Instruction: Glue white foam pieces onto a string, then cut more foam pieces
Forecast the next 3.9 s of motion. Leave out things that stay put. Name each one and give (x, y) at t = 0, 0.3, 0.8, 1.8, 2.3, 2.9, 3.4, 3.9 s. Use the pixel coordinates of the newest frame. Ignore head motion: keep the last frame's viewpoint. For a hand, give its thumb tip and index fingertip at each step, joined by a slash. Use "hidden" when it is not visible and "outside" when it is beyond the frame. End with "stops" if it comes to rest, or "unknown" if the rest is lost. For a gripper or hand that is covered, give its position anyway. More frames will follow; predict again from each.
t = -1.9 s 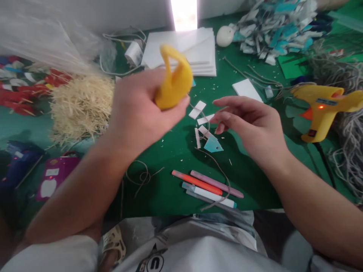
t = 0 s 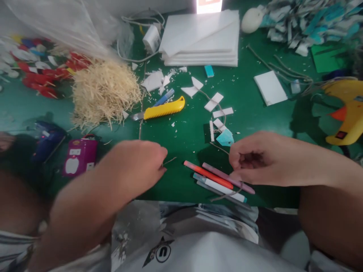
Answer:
long looped twine: (170, 160) (152, 152) (168, 136) (178, 149) (176, 143) (168, 145) (157, 147) (157, 147)
short twine piece: (239, 187) (239, 187) (239, 187) (239, 187) (240, 170) (248, 162) (229, 154) hidden
left hand: (158, 163)/(155, 167) (156, 169)/(161, 176) (167, 134)/(160, 133) (159, 133)/(151, 144) (168, 164)/(168, 166) (219, 140)/(199, 159) (224, 132)/(221, 134) (144, 59)/(166, 106)
right hand: (231, 178)/(249, 180) (222, 149)/(241, 154) (226, 135)/(231, 133) (236, 150)/(238, 153) (237, 155)/(248, 160) (245, 151)/(248, 154) (234, 168)/(234, 173) (221, 193)/(237, 192)

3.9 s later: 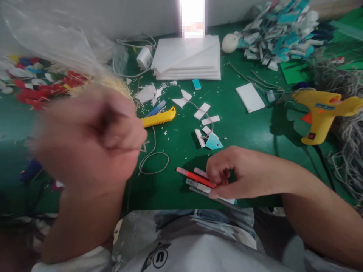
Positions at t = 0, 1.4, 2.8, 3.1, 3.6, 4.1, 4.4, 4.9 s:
short twine piece: hidden (205, 151) (205, 144) (207, 145) (211, 146) (208, 142) (208, 142) (208, 146)
left hand: (132, 86)/(153, 118) (213, 157)/(207, 158) (215, 145)/(200, 149) (207, 148)/(202, 146) (208, 150)/(206, 152) (204, 143)/(201, 145) (204, 144)/(201, 147) (210, 150)/(206, 153)
right hand: (208, 195)/(223, 193) (208, 145)/(196, 143) (210, 142)/(196, 144) (211, 142)/(197, 145) (216, 144)/(200, 139) (211, 142)/(195, 135) (212, 141)/(195, 138) (212, 143)/(198, 143)

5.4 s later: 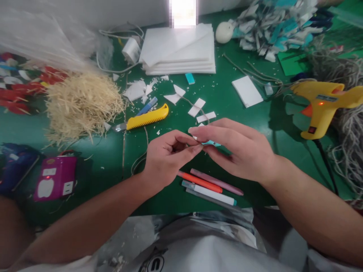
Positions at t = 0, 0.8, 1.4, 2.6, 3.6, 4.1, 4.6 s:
short twine piece: (200, 145) (202, 151) (190, 147) (196, 148) (205, 147) (203, 143) (198, 141)
teal foam fish head on string: (210, 143) (210, 141) (210, 140) (207, 139) (211, 140) (206, 132) (201, 136)
left hand: (201, 146)/(196, 149) (204, 155)/(198, 151) (198, 147)/(199, 150) (202, 150)/(200, 153) (199, 146)/(200, 149) (195, 143)/(197, 145) (192, 139)/(193, 141)
right hand: (207, 143)/(189, 138) (209, 144)/(194, 148) (222, 129)/(211, 122) (212, 144)/(195, 139) (221, 140)/(218, 140) (215, 135)/(209, 128) (211, 137)/(197, 137)

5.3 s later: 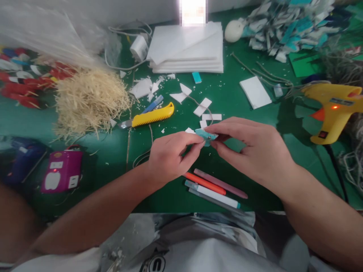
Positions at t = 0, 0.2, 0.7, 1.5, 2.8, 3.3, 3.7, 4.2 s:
short twine piece: (204, 141) (204, 141) (204, 142) (210, 149) hidden (204, 153) (201, 141) (204, 141)
teal foam fish head on string: (206, 136) (206, 136) (207, 141) (204, 140) (193, 137) (198, 132) (197, 133) (198, 135)
left hand: (198, 140)/(199, 143) (200, 140)/(199, 143) (199, 140)/(200, 142) (203, 146)/(205, 131) (181, 144)/(187, 145) (205, 150)/(206, 144) (200, 137)/(198, 141) (204, 139)/(198, 143)
right hand: (218, 137)/(201, 137) (217, 138)/(201, 138) (211, 142)/(200, 141) (218, 140)/(197, 127) (232, 134)/(225, 144) (228, 141)/(220, 148) (201, 157)/(211, 152) (207, 145)/(208, 144)

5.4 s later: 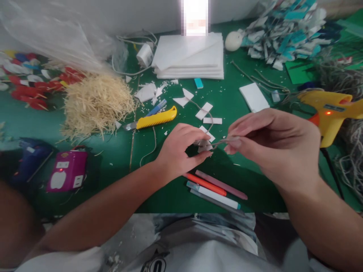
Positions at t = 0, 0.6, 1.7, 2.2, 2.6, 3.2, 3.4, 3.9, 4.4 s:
short twine piece: (222, 141) (218, 146) (207, 143) (209, 143) (212, 144) (210, 148) (209, 147) (211, 148) (210, 144)
teal foam fish head on string: (204, 145) (205, 148) (204, 153) (205, 152) hidden hidden hidden hidden (202, 145)
left hand: (210, 150)/(209, 143) (215, 156)/(216, 137) (219, 148)/(204, 150) (219, 147)/(203, 150) (219, 151)/(207, 152) (215, 152)/(205, 158) (215, 151)/(203, 158) (221, 150)/(209, 155) (208, 145)/(212, 143)
right hand: (224, 142)/(239, 143) (222, 147)/(229, 148) (213, 145)/(208, 149) (212, 144)/(214, 149) (216, 143)/(216, 152) (216, 147)/(205, 152) (215, 147)/(206, 149) (216, 147)/(213, 157) (215, 147)/(215, 159)

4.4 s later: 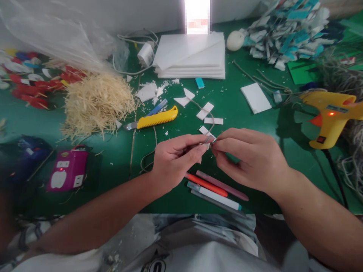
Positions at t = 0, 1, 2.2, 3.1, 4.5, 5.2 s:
teal foam fish head on string: (203, 145) (196, 149) (197, 150) (203, 152) (195, 143) (199, 144)
left hand: (210, 146)/(214, 143) (208, 149)/(206, 153) (204, 147)/(203, 152) (201, 146)/(210, 151) (204, 143)/(203, 150) (204, 146)/(210, 145)
right hand: (217, 148)/(216, 160) (215, 152)/(206, 149) (217, 146)/(212, 154) (216, 148)/(210, 157) (216, 149)/(213, 152) (217, 145)/(215, 154)

